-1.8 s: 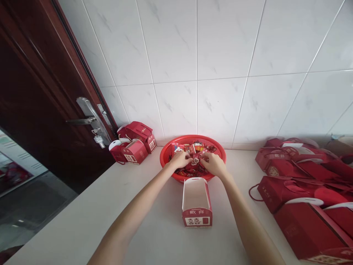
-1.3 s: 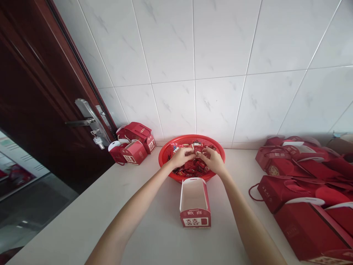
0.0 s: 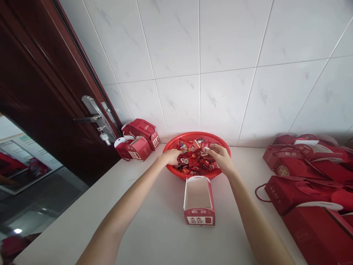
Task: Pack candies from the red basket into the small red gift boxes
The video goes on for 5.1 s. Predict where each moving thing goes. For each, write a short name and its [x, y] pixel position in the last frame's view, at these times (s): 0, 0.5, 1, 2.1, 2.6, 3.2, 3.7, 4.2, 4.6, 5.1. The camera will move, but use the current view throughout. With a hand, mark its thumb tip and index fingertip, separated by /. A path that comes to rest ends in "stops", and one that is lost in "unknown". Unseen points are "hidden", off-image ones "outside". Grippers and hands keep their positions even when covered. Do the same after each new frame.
thin white-edged candy packet: hidden hidden [186, 143] [192, 144] [194, 146] [193, 145] [189, 143] [190, 144] [187, 144] hidden
left hand: [176, 167]/[183, 158] [183, 150]/[186, 151] [185, 146]/[187, 143] [201, 155]/[199, 143] [203, 150]/[199, 153] [202, 151]/[201, 150] [199, 147]/[197, 146] [200, 149]/[197, 141] [196, 149]/[195, 142] [183, 151]/[181, 155]
right hand: [203, 148]/[208, 150] [204, 148]/[208, 148] [203, 149]/[207, 148] [207, 148]/[208, 150] [203, 154]/[205, 156] [204, 153]/[205, 155] [202, 157]/[207, 159] [202, 158]/[206, 160] [204, 153]/[208, 155] [205, 149]/[209, 151]

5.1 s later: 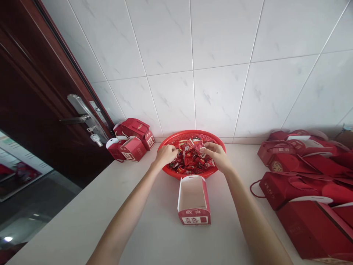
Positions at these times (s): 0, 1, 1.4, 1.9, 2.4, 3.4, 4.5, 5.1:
bunch of red wrapped candies: [201, 149] [202, 149] [202, 149] [203, 149] [202, 149] [200, 151] [213, 144] [213, 145]
left hand: [178, 151]/[176, 154] [191, 176]/[190, 169] [186, 173]/[191, 167] [194, 149]/[191, 150] [192, 148]/[190, 149] [197, 149]/[197, 150] [187, 168]/[195, 158] [185, 141]/[186, 148]
right hand: [199, 148]/[203, 149] [200, 147]/[203, 149] [200, 147]/[203, 149] [201, 146]/[203, 147] [201, 146]/[203, 148] [197, 149]/[200, 150] [210, 140]/[212, 143] [210, 142]/[212, 143]

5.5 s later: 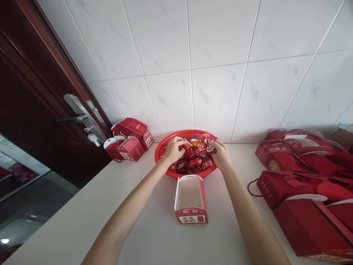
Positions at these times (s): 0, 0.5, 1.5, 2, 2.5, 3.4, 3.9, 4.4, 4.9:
bunch of red wrapped candies: [210, 145] [210, 145] [211, 144] [209, 144] [207, 147] [214, 142] [215, 142] stops
left hand: [183, 148]/[190, 145] [200, 164]/[200, 163] [191, 149]/[194, 138] [193, 136]/[190, 147] [196, 139]/[188, 151] [197, 158]/[201, 156] [195, 156]/[197, 153] [193, 163]/[202, 161] [194, 151]/[196, 154]
right hand: [208, 141]/[209, 142] [207, 141]/[212, 144] [208, 141]/[210, 141] [206, 140]/[208, 142] [203, 141]/[205, 142] [211, 138]/[214, 140] [212, 136]/[214, 138] [212, 137]/[214, 138] [217, 137]/[219, 136]

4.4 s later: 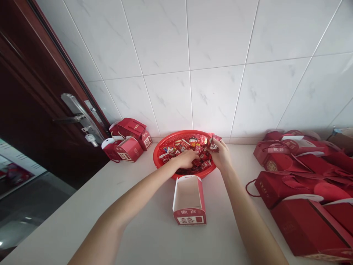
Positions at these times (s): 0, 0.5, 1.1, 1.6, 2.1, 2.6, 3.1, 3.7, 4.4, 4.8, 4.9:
left hand: [192, 164]/[201, 162] [193, 152]/[195, 154] [188, 154]/[192, 151] [190, 173]/[198, 171] [200, 157]/[189, 159] [198, 149]/[185, 154] [197, 147]/[184, 152] unknown

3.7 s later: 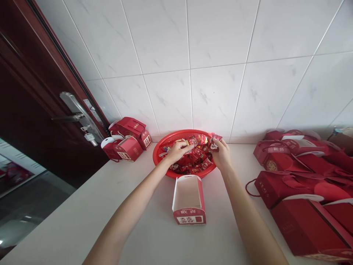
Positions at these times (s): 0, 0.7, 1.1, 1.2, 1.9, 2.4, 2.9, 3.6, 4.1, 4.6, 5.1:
orange candy packet: hidden hidden hidden hidden hidden hidden [197, 168] [197, 168] [197, 168] [196, 160] [195, 153]

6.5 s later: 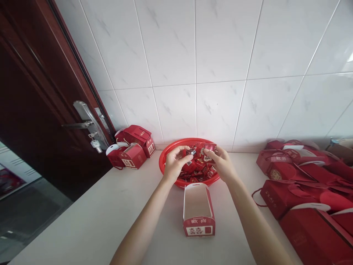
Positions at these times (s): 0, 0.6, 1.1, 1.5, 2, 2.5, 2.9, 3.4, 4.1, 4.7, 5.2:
bunch of red wrapped candies: [208, 152] [211, 154] [214, 153] [215, 153] [216, 153] [215, 162] [209, 163] [208, 161] [213, 158] [208, 160] [199, 181]
small dark wrapped candy: [192, 151] [197, 155] [198, 153] [200, 154] [190, 152] hidden hidden hidden hidden hidden hidden
red candy packet with round white label: hidden hidden hidden hidden hidden [200, 154] [197, 155] [198, 154] [199, 155] [197, 155] [178, 149]
left hand: [193, 155]/[190, 150] [199, 158]/[197, 149] [200, 158]/[196, 150] [201, 156]/[196, 150] [188, 151]/[188, 147] [192, 152]/[195, 158] [199, 156]/[201, 163] [199, 155]/[195, 167] [198, 153]/[188, 166] [196, 153]/[190, 165] [176, 147]/[169, 159]
right hand: [203, 148]/[203, 148] [202, 153]/[206, 149] [204, 153]/[208, 148] [205, 153]/[209, 149] [206, 151]/[210, 148] [203, 162]/[205, 154] [199, 160]/[199, 154] [201, 152]/[199, 152] [203, 150]/[207, 153] [201, 149]/[204, 156] [197, 183]/[189, 177]

